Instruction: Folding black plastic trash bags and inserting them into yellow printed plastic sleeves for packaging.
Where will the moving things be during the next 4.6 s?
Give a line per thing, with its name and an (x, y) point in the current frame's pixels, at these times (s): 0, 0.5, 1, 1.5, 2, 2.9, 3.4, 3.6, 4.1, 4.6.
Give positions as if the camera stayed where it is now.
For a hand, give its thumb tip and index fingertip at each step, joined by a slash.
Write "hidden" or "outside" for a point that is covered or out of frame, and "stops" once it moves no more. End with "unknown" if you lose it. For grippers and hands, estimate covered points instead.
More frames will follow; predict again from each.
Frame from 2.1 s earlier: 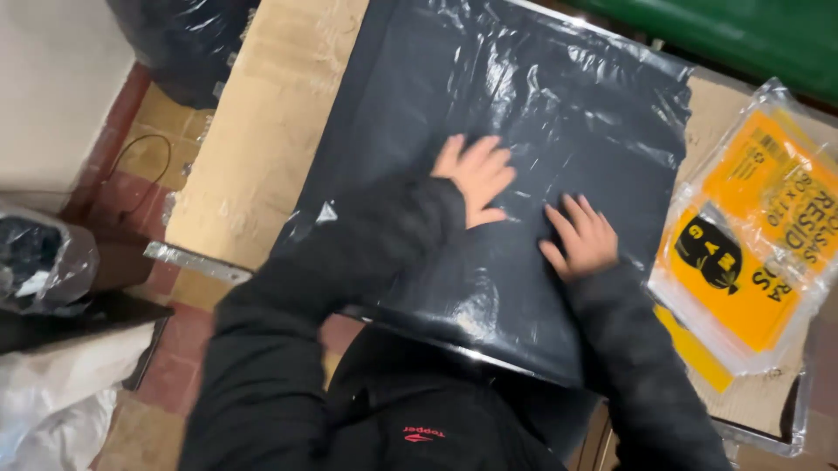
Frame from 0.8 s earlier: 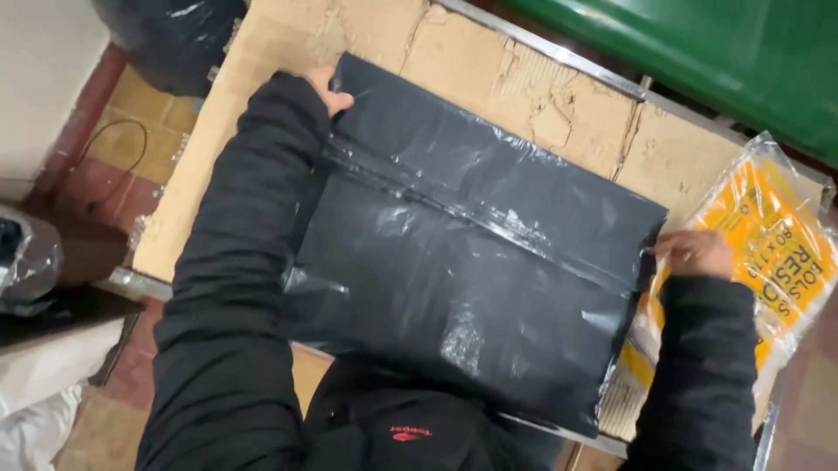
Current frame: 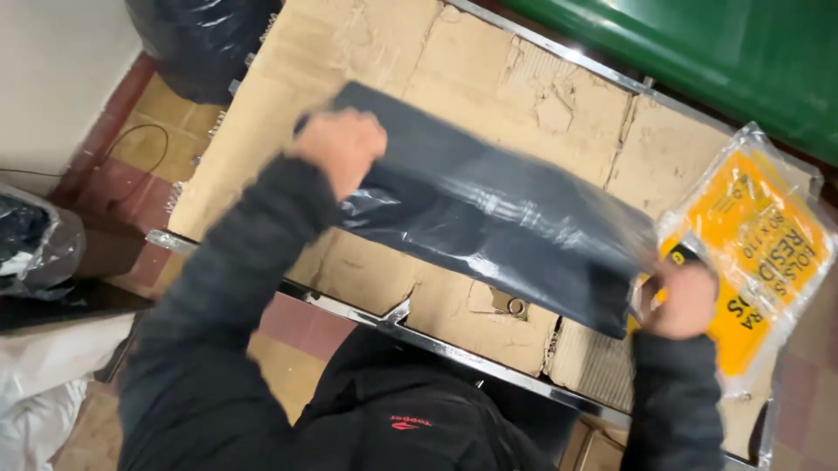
black plastic trash bags: (478, 209) (499, 224) (501, 234) (496, 244) (520, 265) (504, 305) (490, 258) (511, 260) (706, 358) (556, 338)
yellow printed plastic sleeve: (733, 255) (733, 255) (733, 255) (733, 255) (733, 255) (759, 252) (743, 300) (651, 248) (520, 134) (505, 136)
left hand: (371, 154)/(376, 148) (504, 228)/(518, 187) (337, 246)/(340, 234) (413, 224)/(409, 224) (503, 205)/(495, 169) (667, 263)/(671, 256) (677, 218)/(674, 207) (560, 179)/(577, 172) (481, 226)/(488, 215) (501, 220)/(498, 217)
right hand: (657, 281)/(652, 264) (504, 205)/(530, 176) (415, 295)/(436, 249) (476, 309)/(461, 301) (593, 343)/(627, 327) (534, 289)/(530, 277) (530, 283)/(526, 269) (566, 291)/(574, 269) (701, 423)/(707, 414) (594, 397)/(596, 379)

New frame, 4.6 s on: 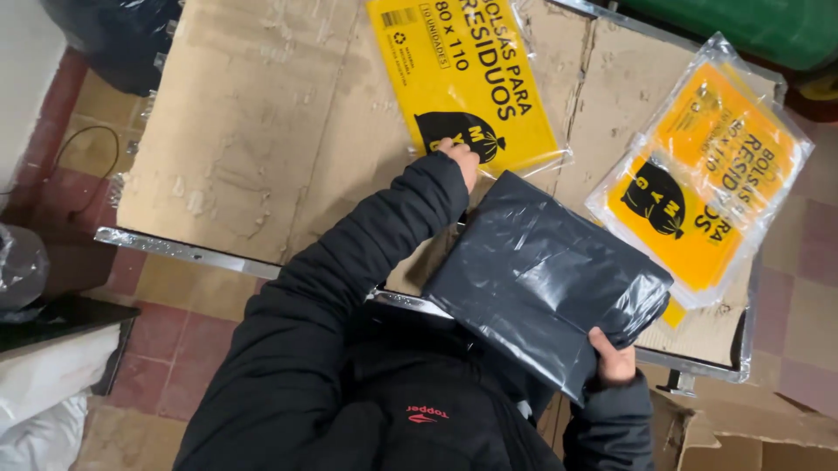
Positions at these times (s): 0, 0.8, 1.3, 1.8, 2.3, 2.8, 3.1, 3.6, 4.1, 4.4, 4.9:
black plastic trash bags: (547, 281) (535, 255) (536, 226) (423, 237) (434, 281) hidden hidden hidden hidden hidden hidden
yellow printed plastic sleeve: (465, 79) (436, 64) (417, 66) (404, 58) (427, 184) (496, 171) (467, 220) outside (771, 289) (771, 289) hidden
left hand: (475, 170)/(471, 168) (430, 158)/(431, 147) (404, 181)/(398, 162) (351, 176)/(340, 174) (352, 263)/(343, 261) (437, 289)/(427, 289) (442, 341)/(437, 335) (439, 164)/(427, 178) (516, 2)/(512, 12) outside outside
right hand: (593, 331)/(593, 314) (590, 291)/(582, 279) (574, 263)/(574, 247) (518, 187)/(512, 184) (510, 255)/(510, 245) (491, 280)/(453, 266) (486, 264)/(469, 244) outside (602, 262)/(596, 267) (586, 251)/(576, 271) (577, 249)/(571, 270)

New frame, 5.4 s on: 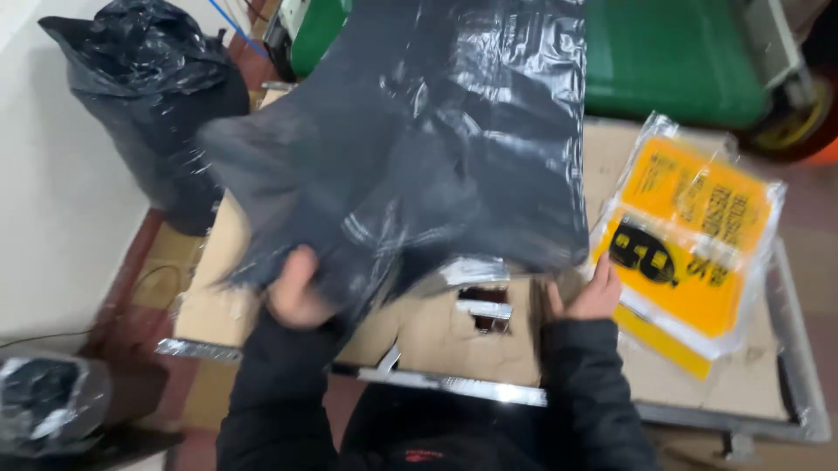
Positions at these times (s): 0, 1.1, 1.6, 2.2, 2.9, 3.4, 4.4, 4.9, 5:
black plastic trash bags: (426, 144) (456, 225) (439, 230) (446, 243) (437, 270) (446, 278) (454, 269) (452, 282) (449, 293)
left hand: (304, 246)/(316, 207) (296, 301)/(284, 310) (452, 220)/(450, 186) (423, 149)/(420, 144) (304, 160)/(333, 170) (344, 158)/(349, 153) (405, 289)/(395, 235) (346, 367)/(340, 360) (370, 372)/(365, 366)
right hand: (557, 288)/(603, 262) (595, 348)/(610, 326) (544, 218)/(556, 182) (578, 152)/(578, 151) (578, 233)/(570, 223) (562, 198)/(565, 192) (492, 258)/(517, 230) (386, 365)/(391, 321) (391, 376)/(387, 343)

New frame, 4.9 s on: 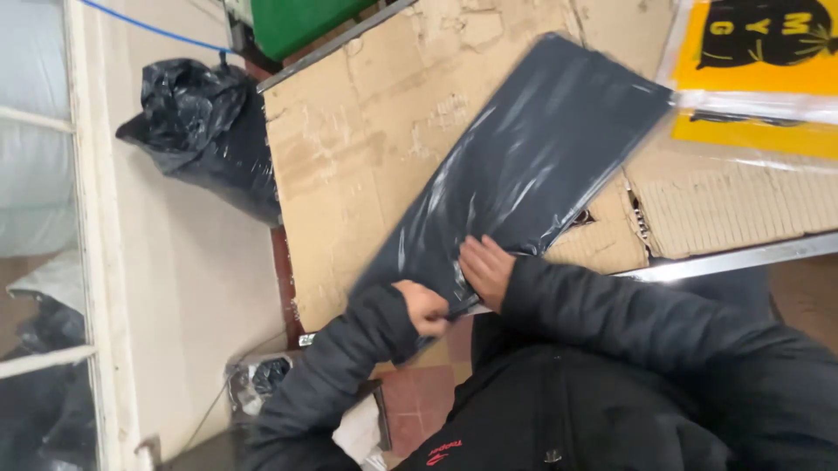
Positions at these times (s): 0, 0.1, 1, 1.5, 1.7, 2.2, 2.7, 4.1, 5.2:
black plastic trash bags: (511, 183) (512, 196) (511, 156) (513, 146) (530, 150) (592, 215) (688, 168) (678, 188) (598, 178)
yellow printed plastic sleeve: (766, 37) (766, 37) (766, 37) (766, 37) (766, 37) outside outside (501, 82) (480, 87)
left hand: (440, 307)/(434, 302) (460, 305)/(456, 301) (526, 191)/(492, 142) (477, 106)/(431, 85) (498, 92)/(490, 87) (734, 35)/(761, 10) (691, 19)/(683, 21) (521, 153)/(519, 152) (461, 188)/(454, 181)
right hand: (479, 290)/(464, 250) (489, 297)/(471, 270) (551, 165)/(561, 142) (551, 73)/(571, 25) (557, 99)/(570, 16) (637, 217)/(638, 209) (757, 201)/(746, 185) (757, 218)/(743, 184) (651, 226)/(635, 207)

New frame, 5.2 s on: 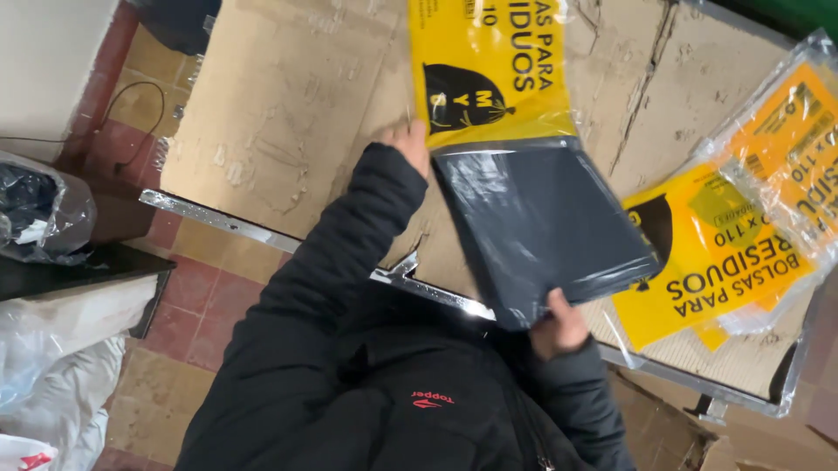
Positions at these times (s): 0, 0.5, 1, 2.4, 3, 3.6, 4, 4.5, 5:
black plastic trash bags: (543, 225) (465, 223) (477, 261) hidden hidden hidden hidden hidden hidden
yellow printed plastic sleeve: (491, 55) (451, 48) (482, 182) (811, 293) (811, 293) hidden hidden hidden hidden
yellow printed plastic sleeve: (700, 249) (700, 249) (700, 249) (700, 249) (768, 216) (716, 244) (779, 232) stops
black plastic trash bags: hidden hidden hidden hidden hidden outside (476, 180) (528, 91) (500, 114)
left hand: (421, 143)/(420, 131) (397, 167)/(394, 128) (403, 268)/(426, 246) (529, 12)/(525, 16) outside (434, 57)/(451, 10) (309, 86)/(319, 34) (364, 49)/(334, 8) (304, 158)/(289, 152)
right hand: (556, 292)/(551, 266) (544, 146)/(546, 147) (544, 300)/(537, 305) (698, 263)/(696, 262) (639, 221)/(653, 221) (614, 231)/(639, 223) (570, 350)/(582, 335) (661, 186)/(668, 178) (637, 284)/(656, 261)

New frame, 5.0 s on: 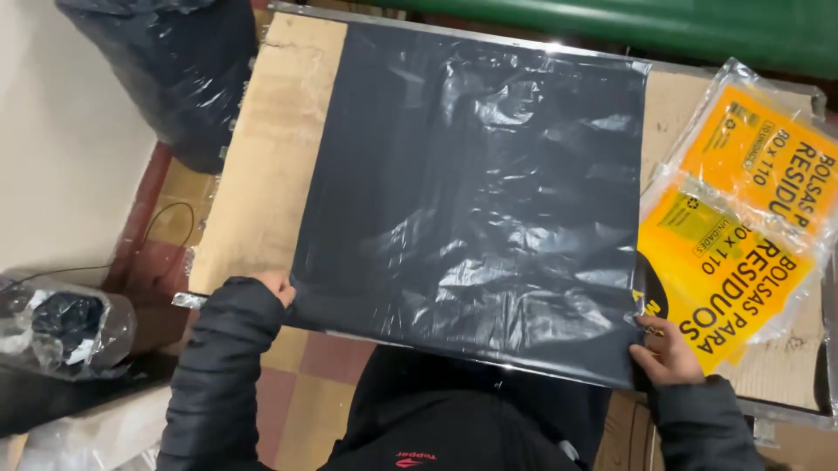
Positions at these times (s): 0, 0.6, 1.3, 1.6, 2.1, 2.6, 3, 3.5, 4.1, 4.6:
yellow printed plastic sleeve: (714, 275) (714, 275) (714, 275) (714, 275) (714, 275) (714, 275) (714, 275) (714, 275) (714, 275) (710, 305)
black plastic trash bags: (471, 203) (467, 212) (481, 239) (477, 223) (432, 231) (451, 233) (485, 240) (468, 231) (546, 241) (532, 360)
left hand: (311, 260)/(299, 258) (476, 158)/(474, 136) (349, 127)/(333, 114) (365, 91)/(369, 88) (323, 266)/(328, 253) (428, 237)/(419, 194) (344, 289)/(343, 270) (389, 233)/(396, 240) (521, 185)/(512, 171) (584, 275)/(608, 273)
right hand: (637, 338)/(649, 313) (615, 113)/(632, 121) (653, 190)/(639, 181) (627, 142)/(627, 135) (590, 337)/(585, 316) (510, 234)/(531, 203) (429, 312)/(445, 264) (488, 302)/(470, 297) (580, 266)/(643, 237) (568, 418)/(566, 380)

